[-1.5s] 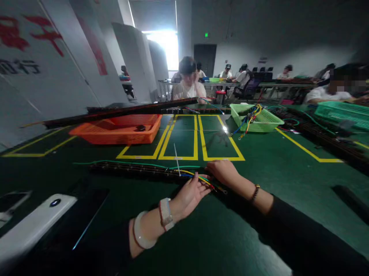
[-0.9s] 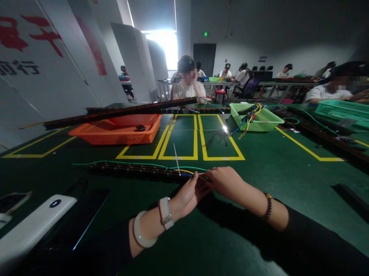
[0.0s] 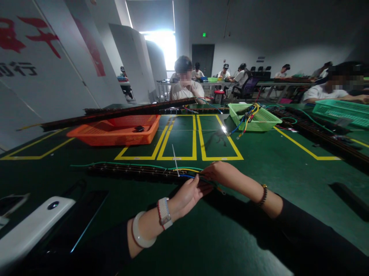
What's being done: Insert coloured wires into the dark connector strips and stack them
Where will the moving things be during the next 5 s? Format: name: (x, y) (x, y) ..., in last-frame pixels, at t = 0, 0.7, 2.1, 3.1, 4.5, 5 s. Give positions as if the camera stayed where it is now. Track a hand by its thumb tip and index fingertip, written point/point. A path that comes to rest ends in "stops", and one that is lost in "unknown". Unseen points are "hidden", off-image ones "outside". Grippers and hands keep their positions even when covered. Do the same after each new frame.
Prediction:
bundle of coloured wires: (195, 174) (194, 173) (194, 169) (193, 169) (186, 173) (196, 176)
left hand: (201, 176)/(206, 176) (200, 175)/(207, 175) (203, 176)/(218, 192) (207, 177)/(218, 194) (197, 171)/(201, 176) (195, 171)/(205, 177)
right hand: (207, 174)/(204, 176) (212, 177)/(216, 179) (209, 175)/(204, 180) (199, 178)/(198, 172) (200, 181)/(197, 176) (209, 187)/(209, 187)

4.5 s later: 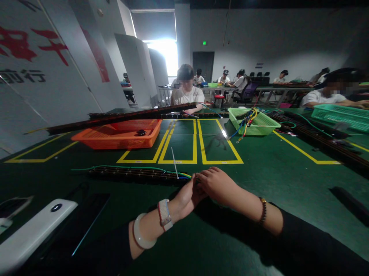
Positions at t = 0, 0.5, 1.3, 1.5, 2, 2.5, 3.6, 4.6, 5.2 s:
bundle of coloured wires: (187, 176) (196, 179) (199, 180) (198, 177) (195, 175) (197, 177) (196, 174) (196, 173) (194, 172)
left hand: (197, 174)/(201, 180) (196, 174)/(205, 180) (198, 175)/(210, 180) (199, 175)/(210, 181) (198, 175)/(204, 178) (200, 175)/(208, 182) (198, 177)/(205, 184) (202, 178)/(211, 187) (202, 177)/(209, 192)
right hand: (200, 185)/(197, 179) (209, 191)/(209, 191) (211, 170)/(210, 171) (207, 170)/(209, 170) (208, 177)/(212, 177) (207, 177)/(208, 179) (212, 179)/(213, 179) (213, 181)/(209, 184) (201, 180)/(200, 166)

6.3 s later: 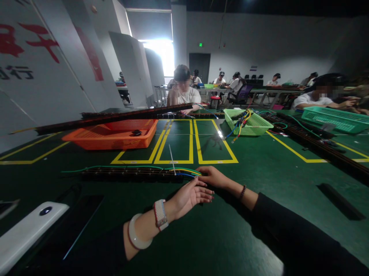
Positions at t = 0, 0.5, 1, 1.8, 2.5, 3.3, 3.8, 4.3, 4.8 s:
bundle of coloured wires: (190, 173) (185, 176) (182, 177) (189, 179) (195, 181) (189, 175) (193, 178) (191, 175) (190, 174)
left hand: (198, 178)/(207, 187) (196, 176)/(203, 179) (195, 177)/(196, 179) (195, 178)/(197, 180) (197, 176)/(202, 179) (196, 177)/(200, 179) (195, 177)/(202, 180) (196, 177)/(201, 178) (195, 177)/(201, 182)
right hand: (196, 178)/(194, 177) (195, 180)/(196, 180) (196, 188)/(194, 183) (202, 187)/(201, 186) (204, 171)/(200, 169) (203, 175)/(202, 175) (203, 176)/(205, 179) (208, 185)/(203, 183) (211, 178)/(206, 177)

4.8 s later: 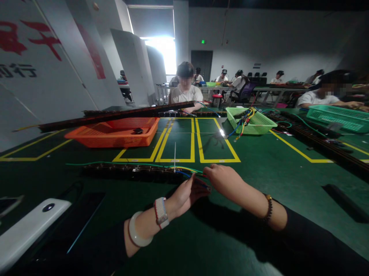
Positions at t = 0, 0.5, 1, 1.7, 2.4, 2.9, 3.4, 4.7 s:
left hand: (196, 176)/(202, 181) (197, 176)/(205, 183) (196, 175)/(201, 180) (199, 175)/(212, 193) (199, 175)/(212, 193) (199, 175)/(212, 192) (199, 175)/(210, 183) (197, 173)/(208, 179)
right hand: (213, 177)/(207, 176) (208, 176)/(206, 176) (198, 189)/(198, 182) (204, 180)/(203, 182) (196, 178)/(196, 162) (196, 176)/(197, 175) (196, 169)/(197, 176) (196, 182)/(196, 181)

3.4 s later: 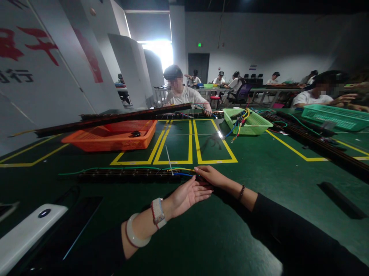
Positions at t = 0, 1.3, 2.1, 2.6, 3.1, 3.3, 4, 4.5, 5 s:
bundle of coloured wires: (187, 172) (190, 176) (181, 177) (180, 177) (194, 184) (193, 183) (187, 178) stops
left hand: (196, 176)/(207, 184) (194, 174)/(205, 180) (194, 176)/(197, 179) (193, 177)/(193, 179) (194, 174)/(203, 173) (194, 173)/(204, 172) (194, 174)/(203, 176) (193, 174)/(198, 177) (193, 175)/(198, 178)
right hand: (194, 170)/(195, 178) (193, 183)/(194, 182) (195, 184)/(193, 183) (192, 186)/(193, 184) (194, 179)/(200, 189) (194, 178)/(197, 188) (192, 181)/(197, 190) (195, 183)/(197, 182) (200, 189)/(199, 188)

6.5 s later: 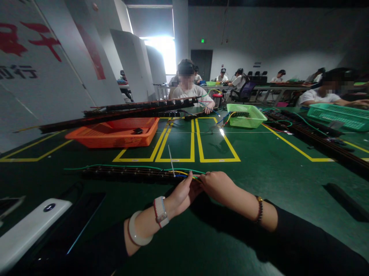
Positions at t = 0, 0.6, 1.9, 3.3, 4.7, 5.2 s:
left hand: (194, 172)/(200, 177) (198, 177)/(202, 176) (198, 176)/(205, 180) (204, 181)/(214, 204) (209, 185)/(215, 208) (210, 185)/(215, 207)
right hand: (203, 182)/(203, 183) (204, 177)/(203, 178) (211, 178)/(214, 178) (205, 181)/(206, 182) (196, 175)/(196, 178) (192, 184)/(193, 185)

